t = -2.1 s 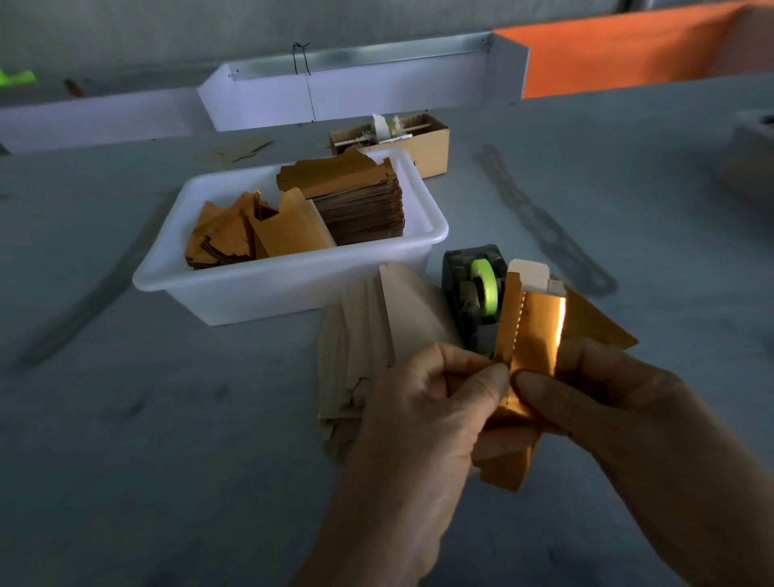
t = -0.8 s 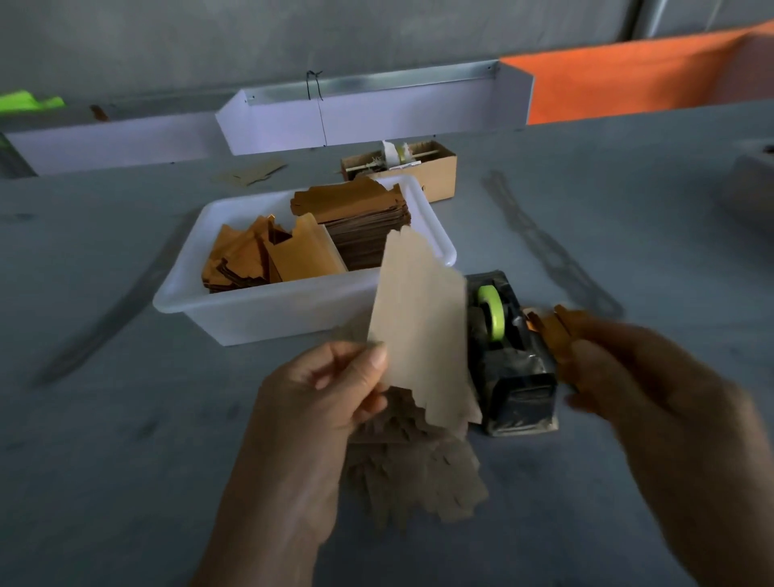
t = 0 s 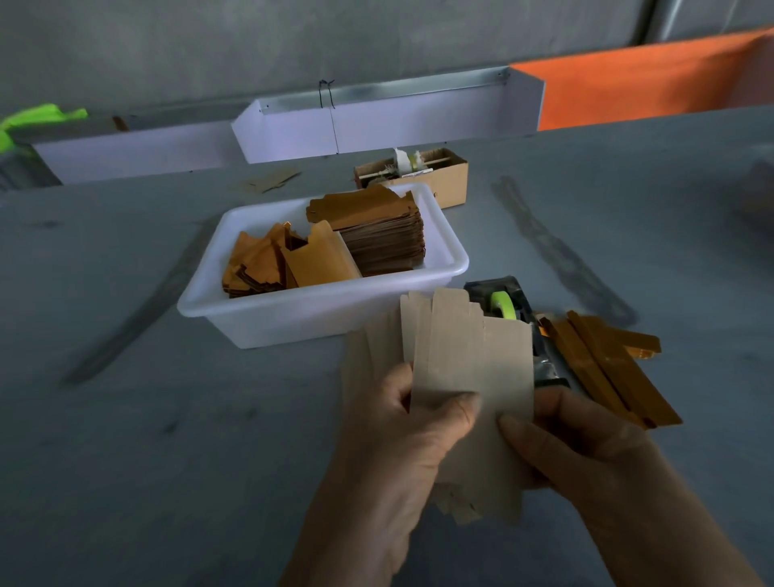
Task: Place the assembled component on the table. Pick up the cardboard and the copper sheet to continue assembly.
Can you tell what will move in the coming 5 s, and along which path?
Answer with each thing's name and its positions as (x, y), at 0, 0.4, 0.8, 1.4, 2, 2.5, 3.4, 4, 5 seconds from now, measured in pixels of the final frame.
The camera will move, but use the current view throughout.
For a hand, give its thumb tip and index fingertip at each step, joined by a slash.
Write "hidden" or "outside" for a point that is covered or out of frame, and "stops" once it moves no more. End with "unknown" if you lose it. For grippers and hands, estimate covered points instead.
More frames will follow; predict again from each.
copper foil cardboard box blank: (472, 393) (478, 383) (476, 386) (515, 433) (519, 397) (506, 386) (481, 394) (519, 393) (541, 401)
left hand: (494, 395)/(476, 377) (491, 402)/(487, 378) (496, 377)/(511, 408) (506, 410)/(511, 406) (467, 429)/(494, 441) (483, 377)/(490, 378) (463, 379)/(469, 384) (501, 374)/(503, 375) (529, 393)/(539, 397)
right hand: (506, 433)/(485, 412) (468, 439)/(491, 396) (477, 421)/(462, 370) (520, 404)/(492, 384) (511, 371)/(479, 378) (527, 326)/(492, 340) (526, 365)/(524, 366) (536, 402)/(539, 418) (611, 415)/(588, 400)

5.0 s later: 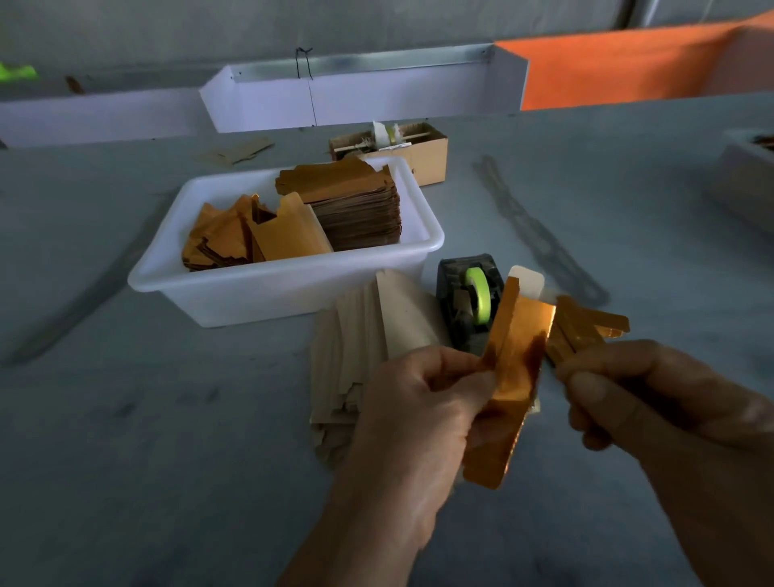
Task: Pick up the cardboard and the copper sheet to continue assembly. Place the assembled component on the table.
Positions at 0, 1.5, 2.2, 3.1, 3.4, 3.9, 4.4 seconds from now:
copper foil cardboard box blank: (510, 378) (518, 367) (580, 338) (600, 331) stops
copper foil cardboard box blank: (411, 318) (411, 318) (417, 330) (403, 321) (432, 352) (440, 360) (445, 363)
left hand: (499, 370)/(509, 373) (498, 375)/(515, 392) (440, 329)/(429, 297) (388, 361)/(395, 337) (443, 370)/(434, 351) (473, 368)/(448, 356) (475, 352)/(484, 406)
right hand: (580, 389)/(557, 375) (484, 415)/(546, 384) (578, 314)/(566, 308) (522, 334)/(506, 316) (468, 387)/(446, 368) (467, 388)/(474, 393) (483, 382)/(452, 363)

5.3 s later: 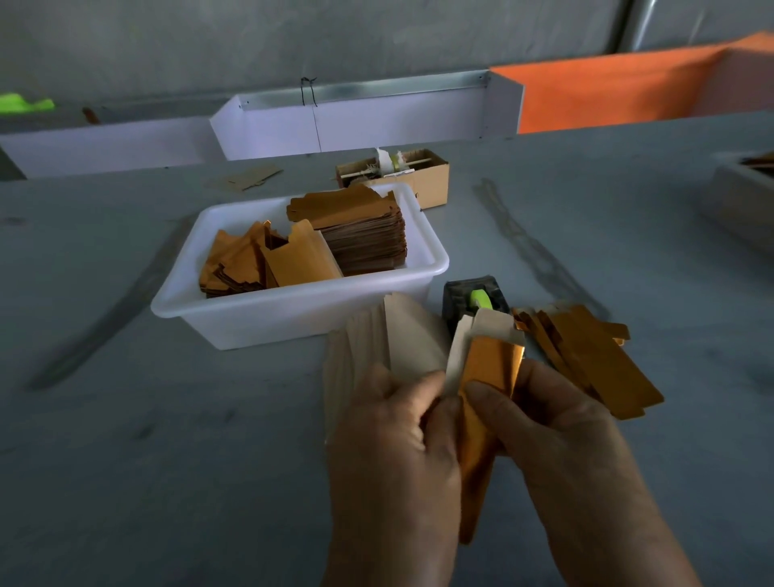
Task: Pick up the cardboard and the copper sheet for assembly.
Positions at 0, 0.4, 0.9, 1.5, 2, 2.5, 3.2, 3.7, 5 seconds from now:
copper foil cardboard box blank: (483, 405) (478, 365) (465, 397) (455, 386) (470, 384) (464, 380) (525, 382) (521, 380) (512, 407)
left hand: (467, 391)/(469, 353) (508, 391)/(491, 410) (442, 390)/(447, 360) (434, 369)/(444, 376) (458, 370)/(463, 384) (447, 366)/(452, 377) (505, 363)/(511, 372) (506, 360)/(511, 373) (506, 391)/(515, 415)
right hand: (465, 385)/(459, 376) (462, 362)/(452, 390) (444, 361)/(442, 389) (510, 361)/(508, 371) (504, 366)/(501, 377) (510, 352)/(503, 365) (501, 391)/(510, 400) (524, 394)/(525, 402) (501, 405)/(522, 368)

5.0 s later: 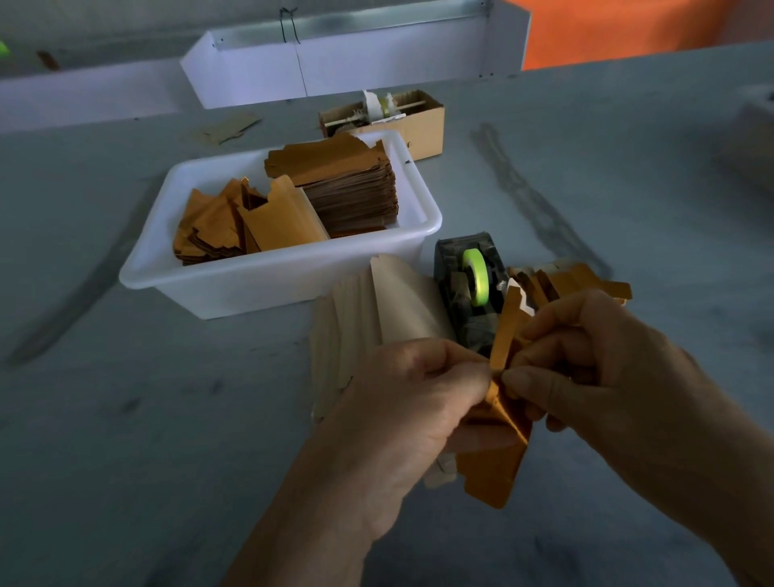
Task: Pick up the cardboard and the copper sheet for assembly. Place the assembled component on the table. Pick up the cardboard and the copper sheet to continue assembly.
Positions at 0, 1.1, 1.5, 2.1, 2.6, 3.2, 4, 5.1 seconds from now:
copper foil cardboard box blank: (505, 393) (521, 386) (596, 324) (601, 328) (588, 303) stops
copper foil cardboard box blank: (408, 307) (408, 307) (408, 307) (363, 347) (376, 342) (378, 311) (402, 362) (459, 415)
left hand: (500, 363)/(510, 387) (496, 351)/(497, 373) (433, 338)/(418, 325) (370, 358)/(344, 291) (357, 311)/(339, 295) (359, 320)/(369, 315) (428, 349)/(422, 327) (450, 369)/(454, 361)
right hand: (495, 380)/(519, 339) (519, 377)/(506, 341) (585, 295)/(583, 279) (590, 304)/(614, 276) (545, 307)/(544, 286) (457, 327)/(453, 294) (431, 374)/(446, 352) (465, 375)/(441, 362)

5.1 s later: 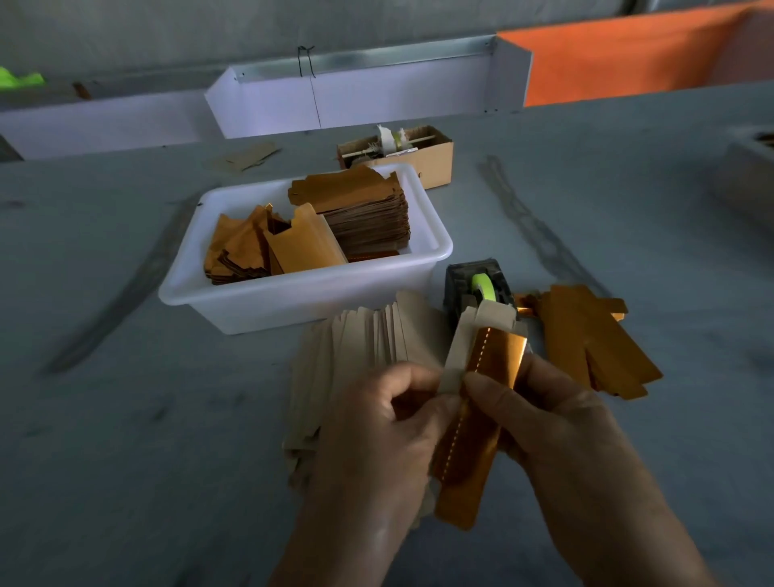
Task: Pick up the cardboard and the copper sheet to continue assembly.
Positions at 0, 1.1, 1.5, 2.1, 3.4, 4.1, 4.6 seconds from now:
copper foil cardboard box blank: (479, 411) (445, 376) (484, 375) (493, 370) (514, 374) (513, 400) (515, 369)
left hand: (464, 382)/(467, 375) (434, 373)/(436, 381) (469, 375)/(471, 387) (481, 367)/(490, 375) (503, 380)/(501, 376) (510, 382)/(528, 398) (493, 373)/(514, 399)
right hand: (478, 387)/(456, 376) (584, 335)/(573, 340) (521, 345)/(519, 356) (511, 343)/(501, 351) (573, 378)/(545, 364) (503, 383)/(527, 356) (486, 382)/(523, 356)

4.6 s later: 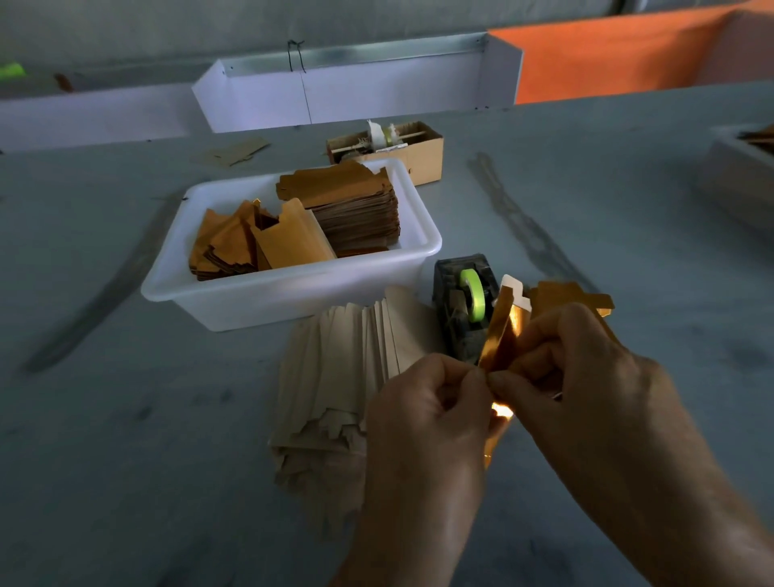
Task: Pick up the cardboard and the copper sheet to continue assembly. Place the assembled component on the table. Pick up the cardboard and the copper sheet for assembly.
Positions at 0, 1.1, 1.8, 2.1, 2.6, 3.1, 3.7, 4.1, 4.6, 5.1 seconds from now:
copper foil cardboard box blank: (502, 363) (592, 341) (581, 340) stops
copper foil cardboard box blank: (411, 324) (415, 350) (423, 321) (419, 352) (417, 377) (420, 369) (463, 396) (479, 352) (432, 375) (452, 388)
left hand: (481, 368)/(501, 393) (404, 340)/(368, 319) (374, 345)/(384, 354) (449, 374)/(417, 347) (422, 358)/(418, 350) (439, 355)/(459, 376) (450, 365)/(448, 353) (474, 381)/(463, 393) (421, 359)/(428, 363) (439, 372)/(439, 378)
right hand: (473, 377)/(510, 350) (586, 319)/(604, 311) (480, 354)/(452, 342) (445, 385)/(425, 387) (442, 396)/(465, 381) (422, 407)/(415, 374) (458, 365)/(450, 358) (452, 347)/(446, 370) (525, 301)/(514, 313) (495, 341)/(496, 348)

